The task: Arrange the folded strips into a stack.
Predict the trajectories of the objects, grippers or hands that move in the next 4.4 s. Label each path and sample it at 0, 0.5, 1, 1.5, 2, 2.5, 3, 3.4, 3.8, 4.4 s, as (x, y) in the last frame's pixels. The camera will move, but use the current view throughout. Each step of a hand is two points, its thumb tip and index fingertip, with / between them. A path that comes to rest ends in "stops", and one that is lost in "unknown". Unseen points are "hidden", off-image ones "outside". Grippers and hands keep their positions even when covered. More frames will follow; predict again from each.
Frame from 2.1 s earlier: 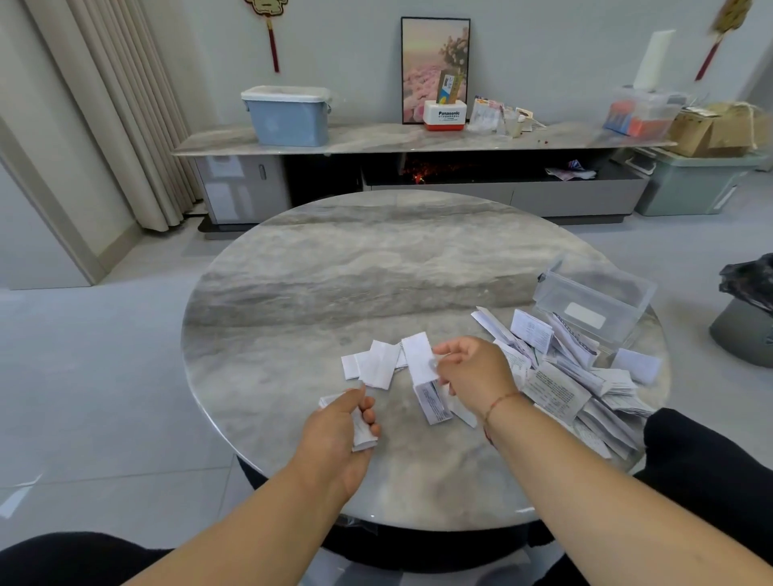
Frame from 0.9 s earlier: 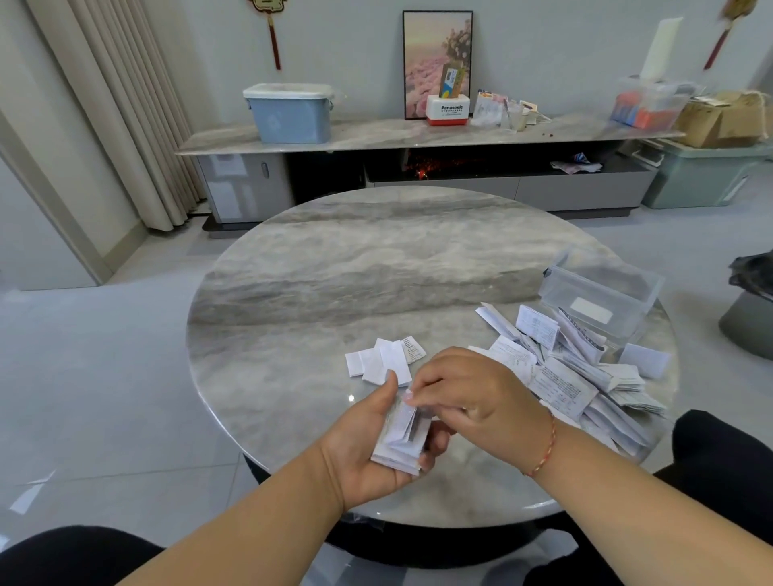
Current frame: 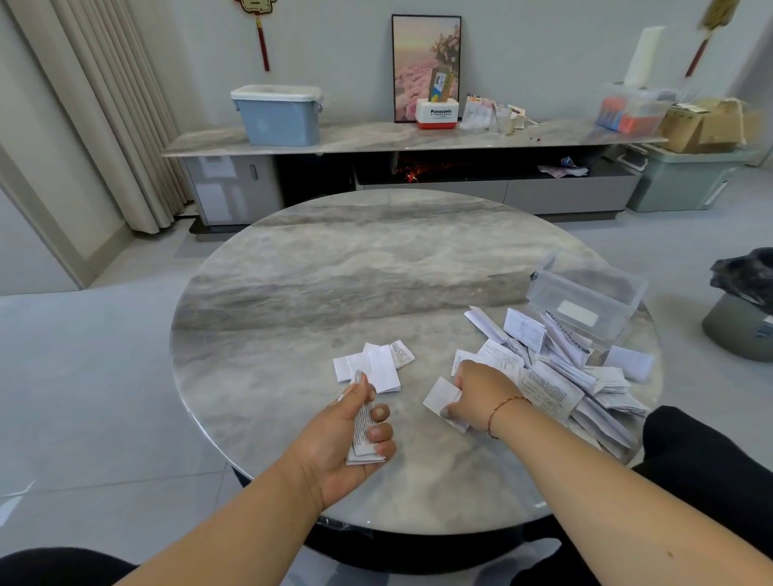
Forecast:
stack of folded paper strips: (364, 433) (369, 420) (366, 427) (368, 429) (375, 432) (382, 429) (366, 429) (369, 416) (386, 423) (379, 426)
folded white paper strip: (443, 400) (395, 403) (386, 416) (367, 424) hidden hidden hidden hidden hidden hidden
folded white paper strip: hidden (495, 383) (495, 383) (478, 388) (397, 403) (382, 421) (365, 426) (366, 413) hidden hidden
folded printed paper strip: (464, 361) (464, 361) (464, 361) (464, 361) (464, 361) (464, 361) (468, 373) (406, 392) (389, 413) (382, 422)
left hand: (372, 375)/(374, 397) (354, 357)/(405, 366) (380, 374)/(401, 369) (372, 378)/(394, 383) (370, 362)/(411, 370) (379, 371)/(402, 372) (377, 387)/(389, 382) (349, 353)/(398, 369) (367, 356)/(411, 372) (401, 393)/(408, 377)
right hand: (443, 406)/(457, 396) (394, 396)/(399, 405) (391, 401)/(403, 402) (477, 373)/(492, 359) (398, 387)/(402, 395) (384, 401)/(385, 407) (462, 364)/(466, 355) (410, 378)/(421, 380) (395, 394)/(407, 401) (495, 364)/(491, 333)

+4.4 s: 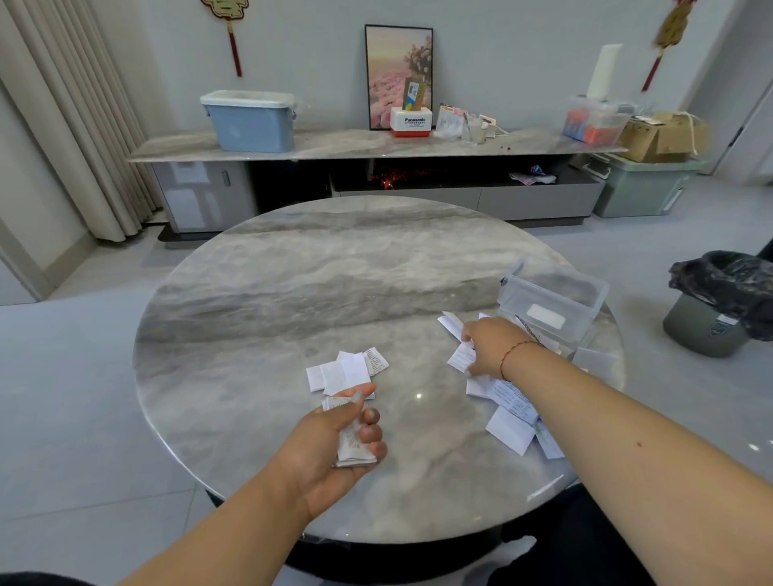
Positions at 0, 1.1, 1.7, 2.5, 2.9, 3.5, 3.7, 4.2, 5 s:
stack of folded paper strips: (350, 435) (342, 428) (365, 433) (348, 426) (357, 413) (364, 417) (372, 421) (388, 424) (394, 432)
folded printed paper strip: (463, 358) (432, 344) (363, 420) (349, 413) (352, 404) hidden hidden hidden hidden
wide folded paper strip: (492, 334) (492, 334) (492, 334) (478, 321) (392, 358) (359, 410) (370, 415) (390, 417) (404, 425)
folded paper with bold print: hidden hidden hidden hidden hidden hidden hidden (460, 328) (435, 329)
left hand: (372, 401)/(380, 384) (338, 377)/(360, 384) (343, 361)/(401, 377) (351, 377)/(375, 389) (342, 355)/(385, 364) (375, 381)/(388, 367) (385, 386)/(392, 372) (406, 389)/(408, 377) (412, 395)/(417, 386)
right hand: (467, 368)/(464, 337) (423, 331)/(426, 328) (350, 392)/(375, 392) (483, 306)/(491, 309) (405, 348)/(404, 354) (393, 374)/(403, 369) (486, 354)/(506, 354) (495, 367)/(505, 357) (542, 343)/(538, 347)

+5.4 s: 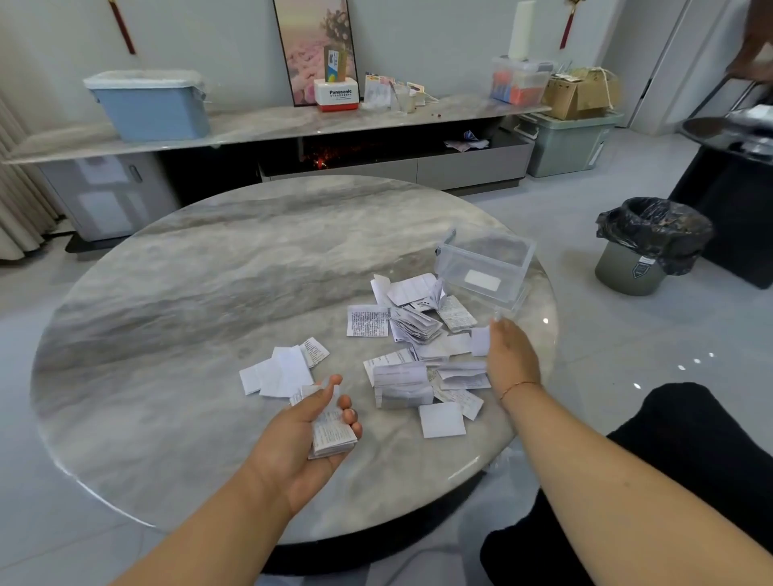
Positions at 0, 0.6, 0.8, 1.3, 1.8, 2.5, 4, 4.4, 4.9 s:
stack of folded paper strips: (329, 426) (311, 428) (302, 429) (302, 419) (295, 411) (250, 417) (250, 426) (221, 420) (227, 416)
wide folded paper strip: (327, 422) (306, 424) (295, 426) (291, 416) hidden hidden hidden hidden hidden
pale lavender folded paper: (481, 341) (375, 370) (376, 373) (369, 336) (295, 385) (249, 411) hidden hidden hidden
folded white paper strip: hidden hidden hidden (364, 373) (364, 373) (344, 370) (245, 408) (222, 408) (229, 404)
folded printed paper strip: hidden (277, 379) (277, 379) (277, 379) (277, 379) (277, 379) hidden (278, 375) (216, 365)
left hand: (341, 385)/(347, 375) (320, 386)/(328, 375) (311, 387)/(318, 375) (296, 370)/(313, 368) (252, 351)/(315, 349) (240, 367)/(257, 372) (225, 362)/(272, 361) (195, 365)/(228, 373) (181, 366)/(240, 359)
right hand: (500, 314)/(486, 332) (378, 359)/(384, 336) (384, 369)/(376, 353) (387, 328)/(379, 314) (302, 418)/(286, 430) (334, 381)/(344, 357) (263, 392)/(251, 394) (293, 391)/(306, 357) (260, 350)/(259, 368)

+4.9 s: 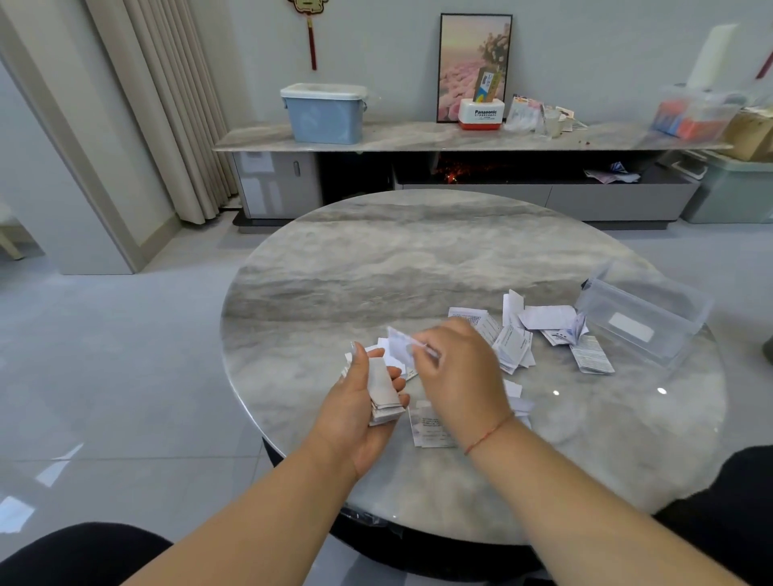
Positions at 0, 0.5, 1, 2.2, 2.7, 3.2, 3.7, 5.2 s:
stack of folded paper strips: (382, 393) (387, 403) (373, 405) (375, 403) (397, 409) (348, 388) (352, 402) (388, 412)
folded printed paper strip: (408, 347) (389, 387) (373, 400) (374, 398) hidden hidden hidden hidden
large folded printed paper: (430, 425) (435, 427) (439, 428) (454, 401) (400, 394) (345, 383) (351, 397) hidden
folded printed paper strip: hidden hidden hidden hidden (426, 433) (413, 413) (400, 430) (389, 405)
folded paper strip with green logo: hidden hidden hidden hidden hidden (507, 405) (507, 405) (495, 416)
left hand: (359, 339)/(395, 346) (384, 345)/(416, 354) (379, 358)/(380, 360) (380, 357)/(383, 361) (376, 347)/(428, 358) (356, 358)/(358, 342) (358, 360)/(362, 360) (402, 388)/(410, 369)
right hand: (421, 342)/(416, 359) (383, 391)/(377, 412) (439, 424)/(436, 396) (454, 374)/(461, 398) (404, 378)/(413, 390) (413, 395)/(433, 373) (400, 431)/(422, 411) (503, 398)/(496, 401)

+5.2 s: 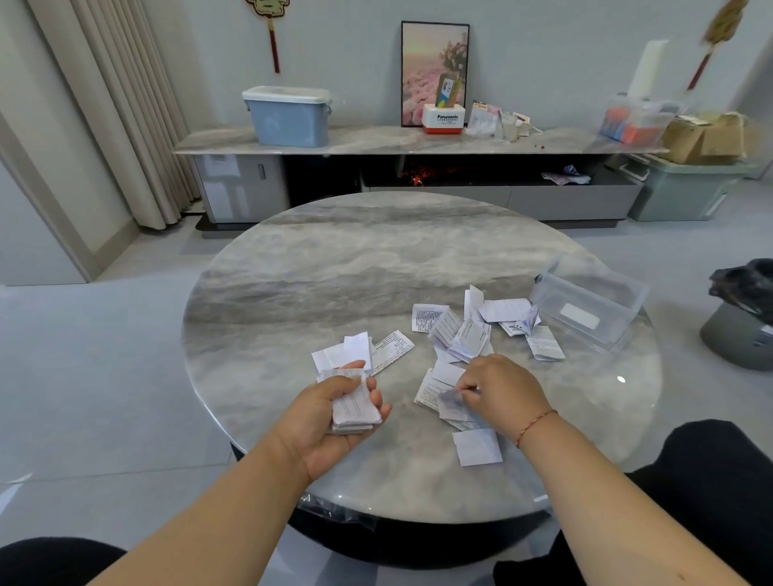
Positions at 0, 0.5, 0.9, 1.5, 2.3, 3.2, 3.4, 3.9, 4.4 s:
stack of folded paper strips: (353, 405) (358, 413) (361, 421) (359, 410) (362, 418) (368, 420) (371, 424) (366, 422) (335, 412)
folded paper strip with green logo: (457, 405) (377, 400) (360, 416) (358, 404) (362, 412) (367, 414) hidden hidden hidden
square folded white paper: (477, 447) (477, 447) (477, 447) (473, 448) (407, 408) (394, 389) (394, 389) (394, 389) (386, 393)
folded paper strip with green logo: (465, 423) (465, 423) (465, 423) (465, 423) (465, 423) (427, 360) (378, 389) (367, 410) (332, 404)
left hand: (365, 381)/(373, 363) (351, 349)/(400, 368) (359, 354)/(403, 370) (372, 372)/(383, 369) (364, 372)/(379, 383) (369, 369)/(392, 382) (358, 357)/(407, 378) (361, 364)/(401, 382) (338, 376)/(347, 374)
right hand: (463, 387)/(457, 390) (396, 399)/(375, 396) (389, 418)/(357, 399) (474, 465)/(471, 435) (416, 420)/(415, 418) (442, 360)/(439, 366) (400, 407)/(388, 402) (359, 439)/(360, 424) (386, 377)/(401, 383)

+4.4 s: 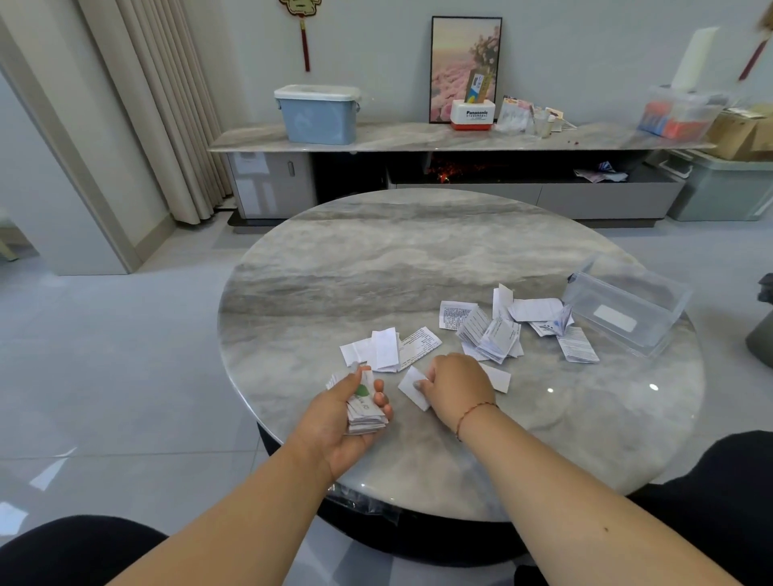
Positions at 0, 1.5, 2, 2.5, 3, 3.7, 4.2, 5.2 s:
stack of folded paper strips: (364, 405) (381, 409) (381, 409) (387, 406) (394, 405) (392, 411) (385, 412) (382, 401)
square folded white paper: (414, 388) (393, 375) (383, 382) (398, 386) (394, 401) (392, 407) (386, 408) hidden
folded paper strip with green logo: (362, 396) (380, 401) hidden hidden hidden hidden hidden hidden
folded white paper strip: (494, 378) (494, 378) (494, 378) (494, 378) (494, 378) (494, 378) (485, 373) (381, 383)
left hand: (367, 369)/(376, 367) (380, 361)/(405, 366) (381, 354)/(425, 369) (390, 356)/(424, 364) (413, 391)/(428, 377) (402, 410)/(423, 391) (397, 384)/(403, 383) (403, 377)/(408, 365)
right hand: (413, 372)/(429, 379) (423, 377)/(422, 379) (403, 417)/(402, 415) (414, 402)/(400, 391) (380, 458)/(382, 331) (375, 445)/(373, 360) (490, 375)/(503, 377) (396, 386)/(416, 396)

